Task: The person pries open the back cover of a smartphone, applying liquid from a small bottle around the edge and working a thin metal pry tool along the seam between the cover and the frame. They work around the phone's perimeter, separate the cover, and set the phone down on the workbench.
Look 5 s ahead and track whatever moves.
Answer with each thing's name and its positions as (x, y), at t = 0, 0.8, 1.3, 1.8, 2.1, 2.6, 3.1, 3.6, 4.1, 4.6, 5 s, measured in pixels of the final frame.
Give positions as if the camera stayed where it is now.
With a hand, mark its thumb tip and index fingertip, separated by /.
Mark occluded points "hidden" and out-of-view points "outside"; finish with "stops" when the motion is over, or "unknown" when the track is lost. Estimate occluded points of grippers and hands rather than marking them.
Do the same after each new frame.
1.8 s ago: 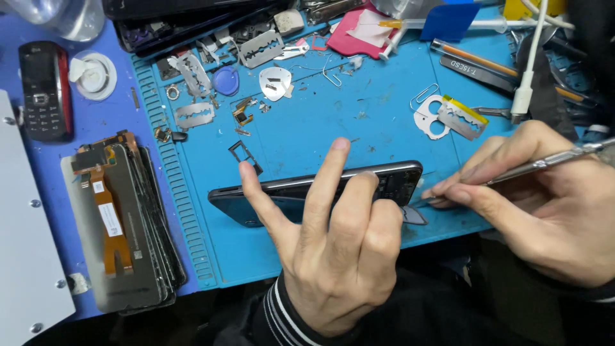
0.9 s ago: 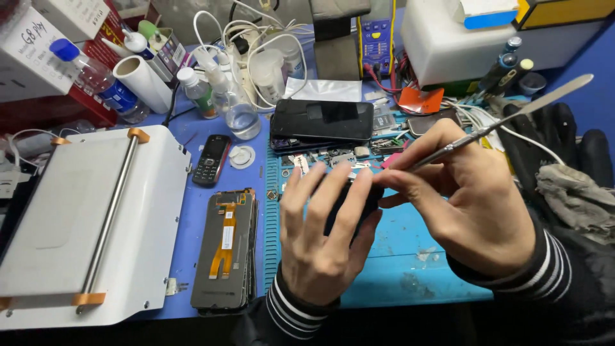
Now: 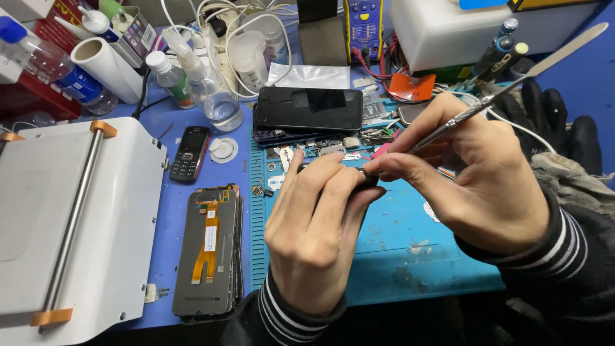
dark gray smartphone: (352, 183) (348, 188) (343, 185) (343, 186) (344, 187) (349, 201) (344, 199) (347, 187) (346, 180) (346, 183) (346, 186)
thin metal pry tool: (480, 106) (529, 142) (491, 157) (494, 165) (493, 168) (500, 168) (482, 167) (497, 158) (498, 152) (503, 152) (501, 170)
left hand: (377, 185)/(360, 173) (386, 198)/(361, 184) (382, 194)/(358, 187) (383, 200)/(359, 192) (382, 202)/(359, 198) (376, 210)/(353, 169) (370, 208)/(351, 192) (383, 198)/(353, 183) (371, 188)/(358, 184) (374, 192)/(358, 192) (383, 211)/(347, 197)
right hand: (384, 161)/(398, 151) (431, 157)/(464, 147) (415, 172)/(433, 165) (409, 177)/(440, 169) (422, 181)/(443, 173) (411, 182)/(432, 174) (406, 177)/(430, 171) (401, 182)/(423, 172) (400, 178)/(418, 170) (399, 180)/(419, 171) (420, 183)/(446, 175)

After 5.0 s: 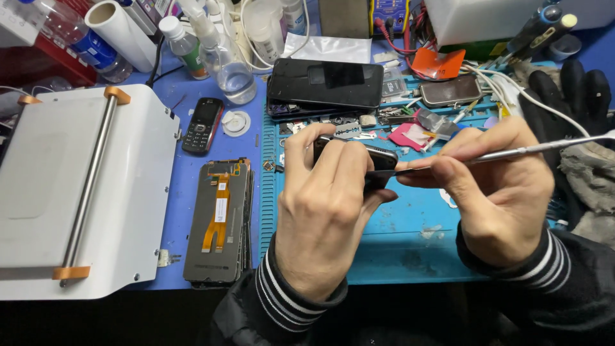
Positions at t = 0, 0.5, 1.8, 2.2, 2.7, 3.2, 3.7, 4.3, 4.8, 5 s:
dark gray smartphone: (357, 163) (362, 173) (348, 172) (349, 171) (345, 179) (343, 187) (344, 189) (346, 195) stops
thin metal pry tool: (521, 151) (500, 136) (496, 139) (485, 145) (483, 154) (494, 155) (491, 164) (481, 165) (474, 171) (473, 174)
left hand: (393, 192)/(358, 173) (402, 201)/(350, 165) (385, 206)/(347, 180) (387, 189)/(345, 184) (385, 200)/(341, 190) (364, 215)/(327, 193) (377, 202)/(332, 198) (374, 203)/(343, 205) (374, 205)/(339, 213) (374, 206)/(342, 215)
right hand: (434, 163)/(462, 155) (396, 154)/(415, 150) (409, 165)/(420, 159) (415, 165)/(427, 161) (414, 174)/(426, 170) (412, 175)/(430, 170) (404, 184)/(422, 178) (415, 178)/(430, 174) (413, 186)/(427, 182) (411, 190)/(425, 185)

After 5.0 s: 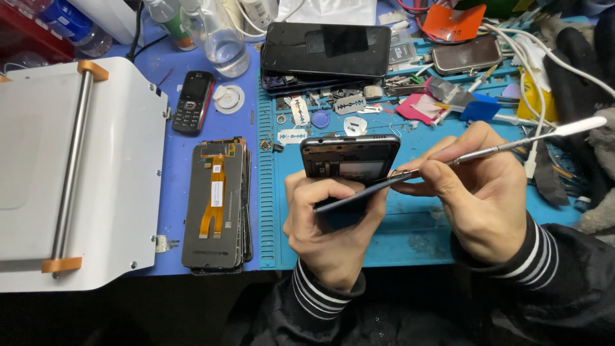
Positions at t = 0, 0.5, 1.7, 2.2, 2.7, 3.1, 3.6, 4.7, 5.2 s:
dark gray smartphone: (350, 177) (352, 175) (355, 168) (357, 167) (358, 155) (358, 155) (366, 166) (396, 188) (396, 188)
thin metal pry tool: (500, 148) (479, 147) (481, 144) (481, 157) (476, 146) (481, 148) (501, 157) (475, 193) (506, 218)
left hand: (383, 185)/(347, 197) (378, 190)/(335, 186) (375, 191)/(333, 182) (375, 192)/(337, 183) (381, 193)/(321, 156) (386, 197)/(315, 136) (388, 214)/(331, 141) (397, 236)/(368, 154) (396, 239)/(366, 146)
right hand: (426, 166)/(441, 161) (421, 165)/(434, 162) (412, 167)/(429, 163) (412, 174)/(429, 172) (418, 157)/(430, 156) (444, 154)/(453, 152) (504, 144)/(495, 143) (428, 218)/(429, 211) (454, 217)/(440, 213)

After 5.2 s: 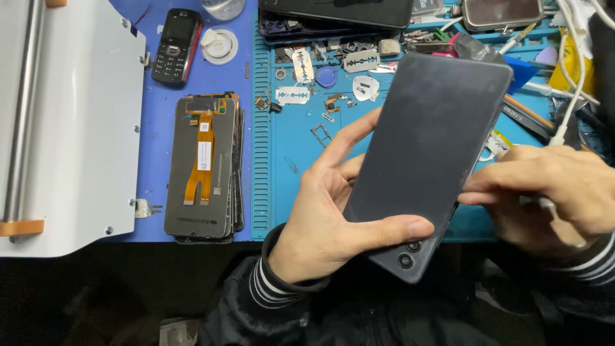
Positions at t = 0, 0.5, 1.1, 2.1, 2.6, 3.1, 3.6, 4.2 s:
dark gray smartphone: (426, 165) (377, 162) (407, 161) (444, 111) (415, 154) (397, 129) (442, 182) (423, 196)
thin metal pry tool: (540, 204) (567, 217) hidden (542, 158) (481, 229) (503, 212) (524, 196) hidden
left hand: (423, 229)/(390, 110) (381, 215)/(344, 110) (401, 225)/(367, 102) (438, 162)/(341, 70) (411, 165)/(373, 33) (397, 152)/(363, 38) (474, 236)/(477, 132) (464, 221)/(485, 207)
right hand: (478, 198)/(461, 193) (525, 171)/(563, 202) (529, 127)/(535, 114) (444, 204)/(491, 173) (416, 213)/(464, 239) (390, 232)/(402, 207) (452, 240)/(468, 149) (612, 146)/(577, 113)

